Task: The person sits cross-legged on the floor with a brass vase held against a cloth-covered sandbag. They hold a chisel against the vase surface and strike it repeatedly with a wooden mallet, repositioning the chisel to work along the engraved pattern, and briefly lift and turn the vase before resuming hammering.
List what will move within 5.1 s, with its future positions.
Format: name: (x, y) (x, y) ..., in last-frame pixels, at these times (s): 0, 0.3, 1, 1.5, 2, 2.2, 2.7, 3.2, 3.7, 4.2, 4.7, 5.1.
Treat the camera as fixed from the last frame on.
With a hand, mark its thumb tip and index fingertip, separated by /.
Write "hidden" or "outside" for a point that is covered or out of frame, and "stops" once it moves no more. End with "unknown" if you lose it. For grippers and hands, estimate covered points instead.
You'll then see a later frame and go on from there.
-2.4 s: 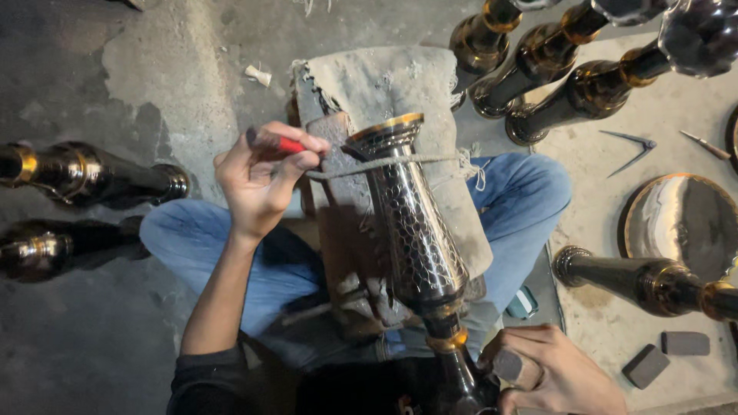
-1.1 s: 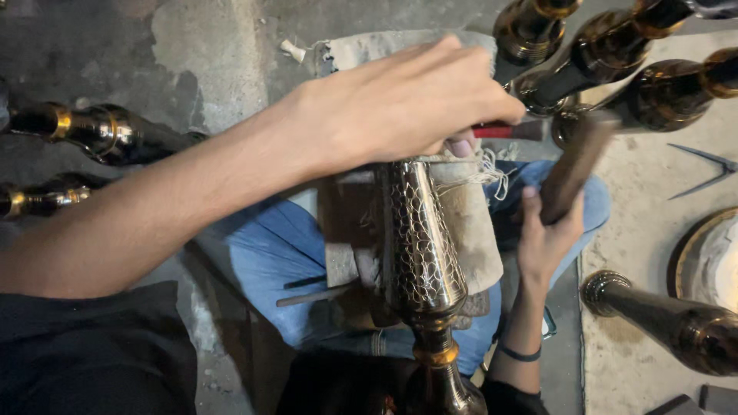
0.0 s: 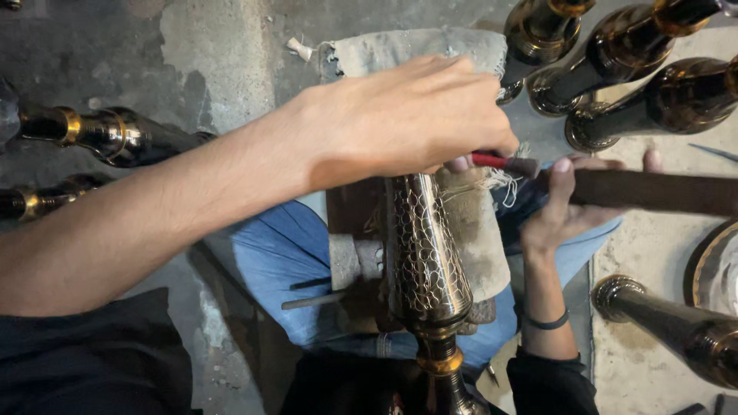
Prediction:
red-handled chisel: (489, 160) (489, 151) (461, 153) (463, 154) (448, 158) (450, 149) (441, 149) (418, 139) (413, 149) (414, 146) (406, 156) (399, 153)
wooden mallet stick: (648, 191) (631, 142) (631, 189) (626, 196) (619, 182) (571, 166) (622, 165) (575, 152) (617, 192) (609, 165) (630, 193) (596, 188)
left hand: (467, 154)/(493, 147) (458, 151)/(488, 137) (446, 134)/(473, 136) (440, 140)/(465, 139) (442, 150)/(445, 146) (433, 141)/(460, 134) (416, 124)/(446, 130) (386, 119)/(418, 118) (401, 124)/(425, 134) (387, 124)/(414, 131) (379, 130)/(409, 142) (365, 130)/(396, 135)
right hand: (551, 164)/(572, 159) (564, 167)/(624, 139) (568, 167)/(645, 143) (582, 172)/(657, 167) (569, 151)/(632, 144) (547, 156)/(579, 139) (576, 151)/(627, 140) (569, 180)/(593, 147) (561, 162)/(598, 141) (552, 157)/(584, 147) (597, 166)/(618, 154) (554, 180)/(586, 144)

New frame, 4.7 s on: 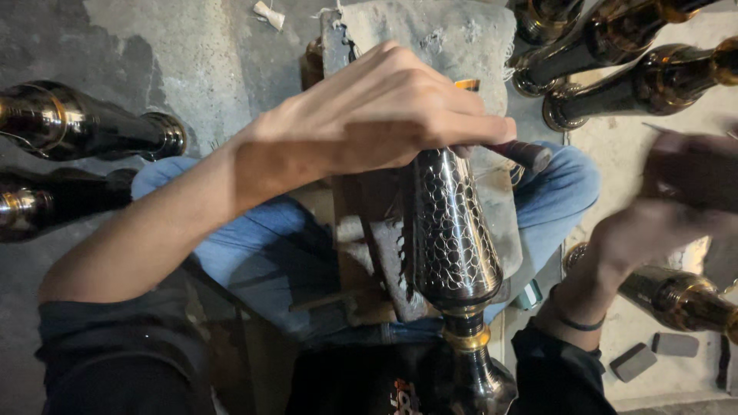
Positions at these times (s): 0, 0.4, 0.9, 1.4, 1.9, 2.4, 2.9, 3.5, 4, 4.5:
red-handled chisel: (498, 148) (489, 144) (485, 144) (482, 160) (474, 151) (473, 156) (470, 142) (454, 150) (449, 151) (451, 164)
wooden mallet stick: (694, 179) (679, 177) (702, 204) (699, 204) (706, 205) (612, 166) (649, 172) (619, 162) (704, 191) (601, 202)
left hand: (464, 118)/(502, 132) (445, 118)/(487, 125) (436, 114)/(493, 119) (456, 129)/(495, 140) (445, 124)/(493, 133) (453, 140)/(486, 143) (426, 129)/(466, 122) (403, 117)/(459, 140) (406, 129)/(455, 136) (416, 149)/(449, 151)
right hand: (657, 152)/(685, 141) (622, 168)/(678, 134) (656, 163)/(721, 156) (649, 162)/(680, 167) (663, 165)/(696, 157) (599, 168)/(637, 162) (609, 172)/(687, 155) (655, 175)/(684, 150) (651, 186)/(675, 165) (596, 172)/(640, 161)

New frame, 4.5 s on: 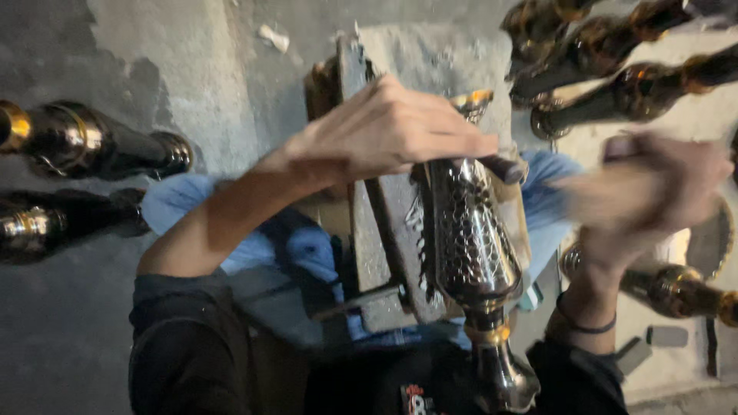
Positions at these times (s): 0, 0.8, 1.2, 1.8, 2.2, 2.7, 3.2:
red-handled chisel: (491, 161) (481, 144) (480, 149) (461, 155) (442, 166) (347, 94) (418, 101)
wooden mallet stick: (623, 190) (640, 160) (693, 196) (573, 159) (630, 202) (590, 301) (561, 378)
left hand: (457, 150)/(490, 150) (443, 128)/(486, 133) (436, 127)/(485, 140) (435, 139)/(463, 142) (431, 150)/(449, 147) (368, 105)/(362, 100) (440, 119)/(431, 107)
right hand: (615, 165)/(655, 152) (571, 176)/(609, 158) (662, 171)/(669, 169) (632, 137)/(635, 123) (623, 125)/(606, 95) (556, 329)/(579, 308) (550, 400)/(541, 362)

